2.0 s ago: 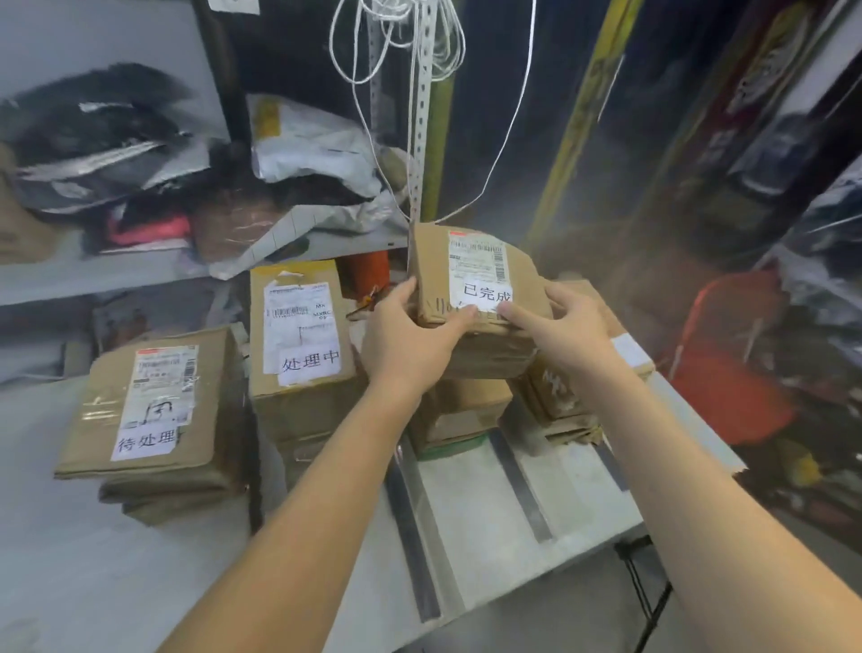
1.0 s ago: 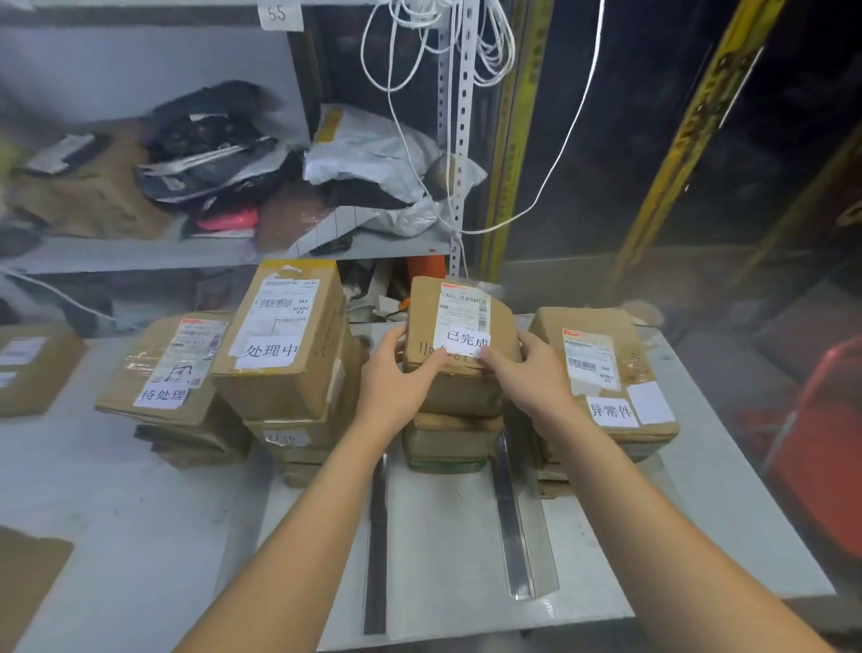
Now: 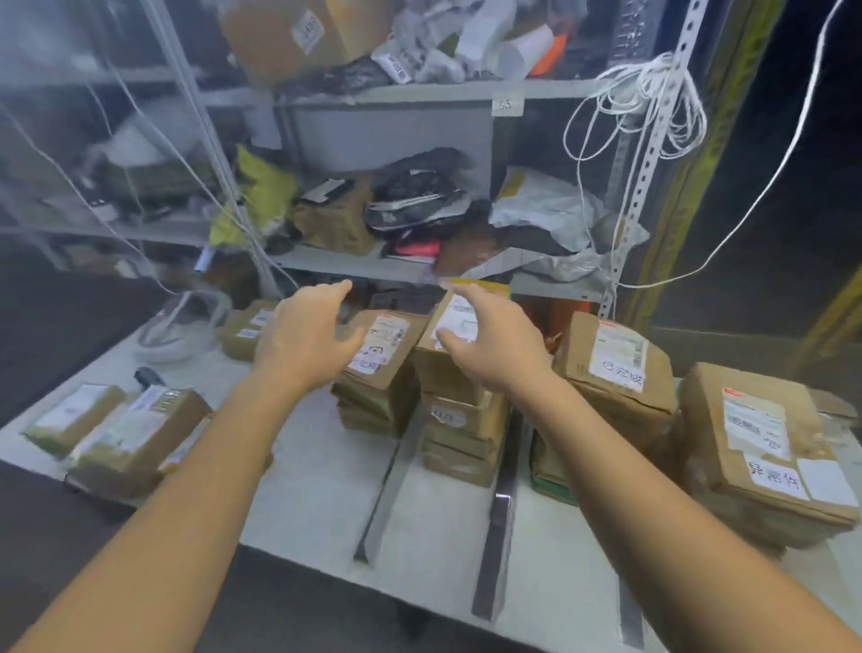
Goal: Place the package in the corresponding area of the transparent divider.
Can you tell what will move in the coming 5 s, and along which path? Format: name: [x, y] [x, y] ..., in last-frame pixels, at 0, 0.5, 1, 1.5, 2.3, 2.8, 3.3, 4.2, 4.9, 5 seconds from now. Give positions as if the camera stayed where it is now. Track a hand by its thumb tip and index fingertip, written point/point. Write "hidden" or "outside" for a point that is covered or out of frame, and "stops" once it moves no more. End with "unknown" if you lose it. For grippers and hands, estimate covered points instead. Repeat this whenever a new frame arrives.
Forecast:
medium cardboard box labeled 待处理: [248, 329] [248, 329] [248, 329] [248, 329] [258, 319] [258, 281] [314, 280] [371, 312] [368, 322] [368, 322]
left hand: [364, 326]/[344, 277] [139, 369]/[130, 323] [143, 336]/[143, 311] [185, 318]/[191, 304] [229, 323]/[237, 312] [228, 286]/[233, 271] [277, 286]/[286, 269] [338, 312]/[340, 297] [301, 325]/[302, 291] [283, 330]/[284, 291]
right hand: [441, 324]/[453, 278] [220, 361]/[237, 318] [206, 337]/[224, 307] [230, 327]/[250, 313] [242, 330]/[268, 327] [238, 297]/[262, 286] [305, 297]/[328, 288] [367, 321]/[390, 321] [332, 337]/[356, 312] [323, 345]/[345, 317]

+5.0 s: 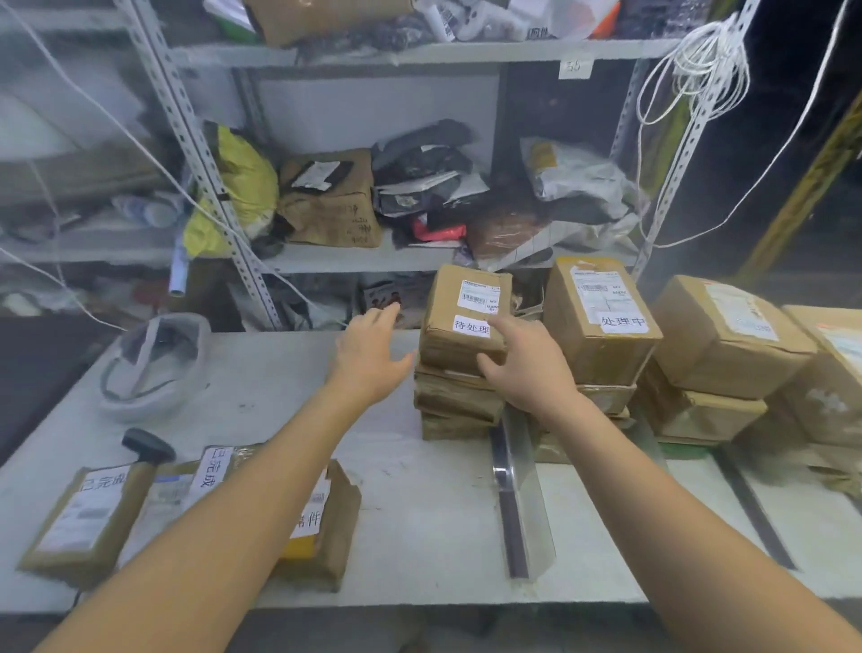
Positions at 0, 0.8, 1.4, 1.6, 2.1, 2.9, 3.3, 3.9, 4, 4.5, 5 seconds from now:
clear-taped box labeled 已完成: [222, 474] [222, 474] [222, 474] [222, 474] [221, 503] [230, 501] [231, 478] [358, 469] [391, 479] [692, 553] outside
small yellow-taped box labeled 异常件: [318, 522] [318, 522] [318, 522] [318, 522] [312, 503] [334, 494] [349, 469] [487, 487] [518, 496] [811, 570] outside
left hand: [412, 345]/[393, 297] [252, 462]/[235, 410] [240, 560]/[179, 507] [238, 560]/[159, 515] [228, 563]/[179, 531] [236, 565]/[174, 526] [235, 545]/[173, 504] [361, 562]/[304, 487] [397, 577]/[336, 496] outside/[662, 580] outside/[848, 573]
right hand: [481, 353]/[488, 317] [380, 470]/[388, 419] [284, 562]/[329, 507] [267, 579]/[317, 517] [235, 563]/[296, 510] [285, 556]/[329, 506] [302, 521]/[348, 476] [429, 548]/[499, 509] [463, 562]/[538, 525] outside outside

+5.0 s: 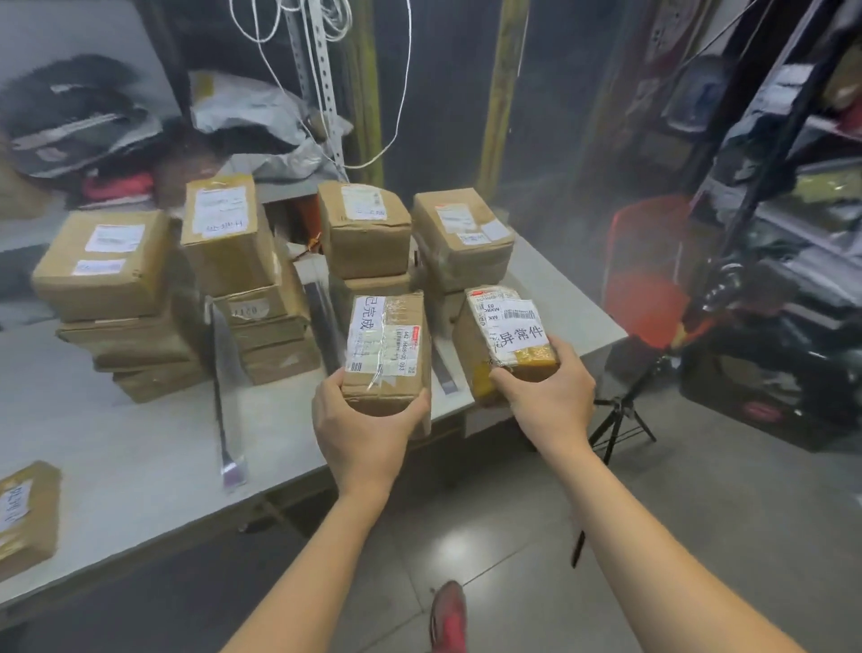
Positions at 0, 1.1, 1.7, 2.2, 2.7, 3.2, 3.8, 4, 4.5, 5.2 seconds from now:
clear-taped box labeled 已完成: [385, 350] [407, 359] [415, 349] [417, 373] stops
left hand: [423, 390]/[349, 364] [457, 367]/[406, 367] [440, 350]/[389, 333] [336, 378]/[279, 349] [15, 563]/outside outside outside outside outside outside
right hand: [493, 367]/[531, 336] [507, 353]/[520, 329] [505, 337]/[520, 299] [411, 334]/[393, 294] [200, 441]/[183, 391] outside outside outside outside outside

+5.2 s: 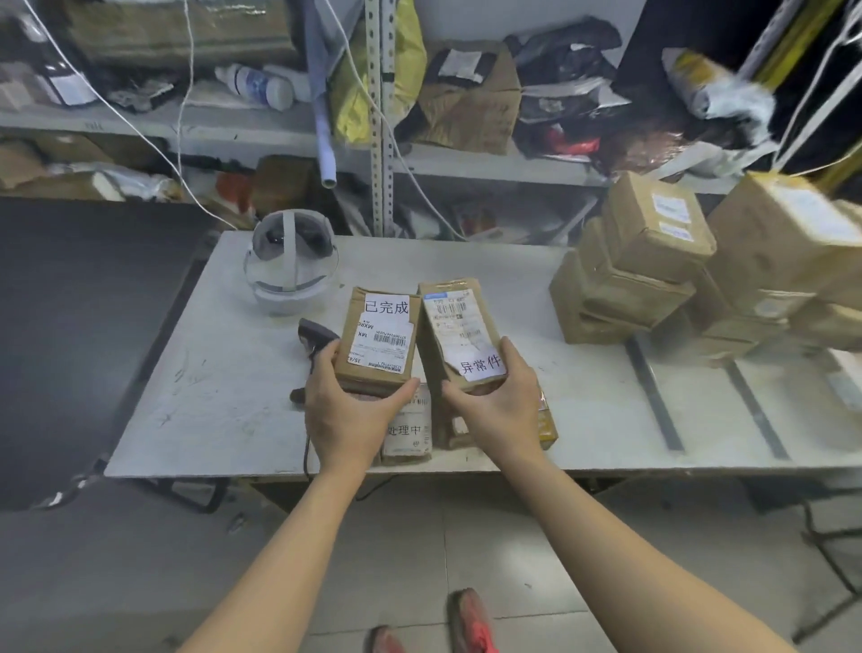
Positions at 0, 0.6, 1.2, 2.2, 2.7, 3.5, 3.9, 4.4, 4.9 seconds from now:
small cardboard box labeled 已完成: [379, 339] [638, 349] outside outside outside outside stops
long cardboard box labeled 异常件: [461, 339] [727, 360] outside outside outside outside stops
left hand: [416, 378]/[344, 339] [736, 410]/[652, 349] outside outside outside outside outside [810, 488]/[761, 432] [604, 480]/[553, 431]
right hand: [440, 380]/[491, 340] [751, 407]/[808, 371] outside outside outside outside outside outside [706, 443]/[683, 386]

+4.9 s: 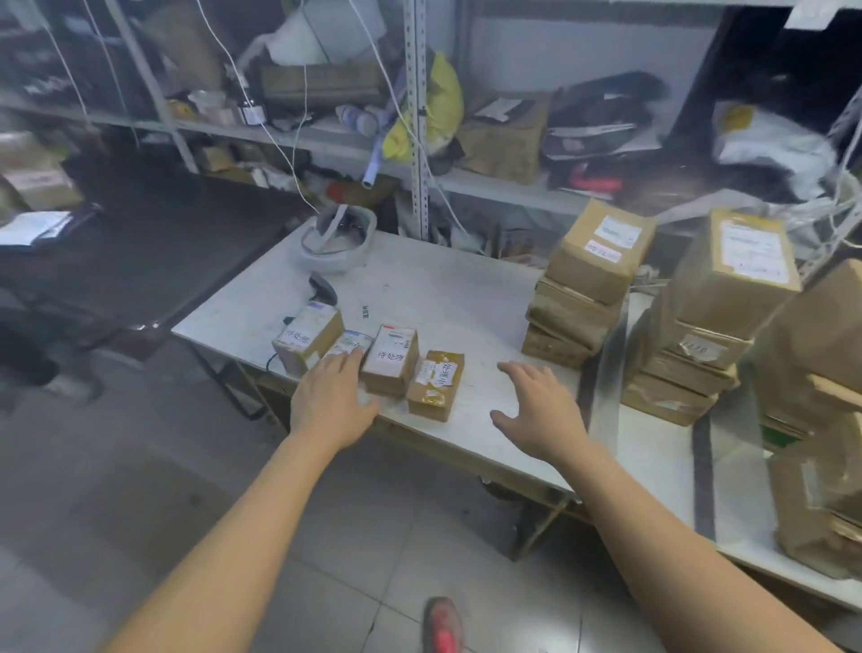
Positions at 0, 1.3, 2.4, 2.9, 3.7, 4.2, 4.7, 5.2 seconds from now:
small box with red-marked 待处理 label: [391, 359] [400, 345] [558, 376] [561, 385] [548, 389] [543, 394] stops
small yellow-taped box labeled 处理中: [436, 384] [443, 377] [690, 420] [685, 432] [665, 444] [658, 449] stops
left hand: [378, 389]/[356, 341] [402, 362]/[378, 338] [584, 411]/[544, 365] [589, 413]/[554, 374] [577, 419]/[543, 384] [527, 394]/[521, 354] [399, 365]/[394, 324] [300, 342]/[293, 308]
right hand: [492, 406]/[501, 358] [405, 382]/[446, 380] [652, 439]/[720, 425] [658, 445]/[699, 436] [632, 450]/[686, 451] [659, 417]/[674, 384] [517, 384]/[525, 338] [390, 366]/[406, 327]

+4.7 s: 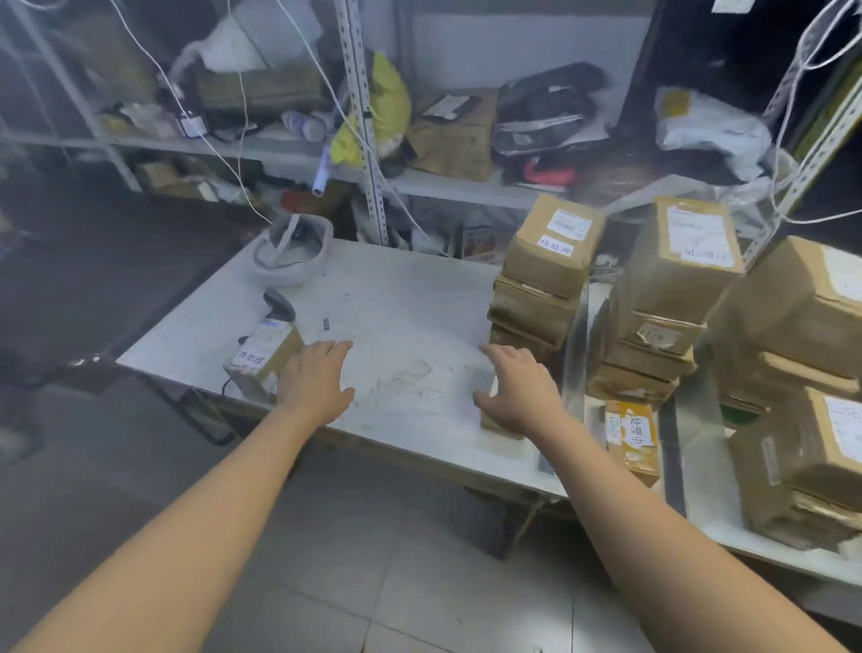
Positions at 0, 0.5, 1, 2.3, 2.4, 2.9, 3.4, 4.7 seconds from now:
small box with blue-marked 待处理 label: [263, 358] [263, 358] [263, 358] [260, 340] [260, 340] [275, 334] [338, 331] [520, 349]
small box with blue-marked 处理中 label: [306, 376] [306, 376] [306, 376] [307, 366] [307, 367] [323, 359] [428, 382] [654, 413]
left hand: [354, 380]/[347, 337] [250, 365]/[240, 328] [256, 355]/[227, 322] [237, 354]/[231, 330] [238, 353]/[231, 329] [253, 347]/[245, 323] [323, 354]/[302, 323] [541, 367]/[501, 347]
right hand: [476, 389]/[482, 341] [345, 381]/[360, 339] [306, 350]/[323, 323] [266, 370]/[300, 366] [268, 369]/[306, 366] [283, 367]/[314, 358] [381, 383]/[425, 386] [634, 416]/[661, 416]

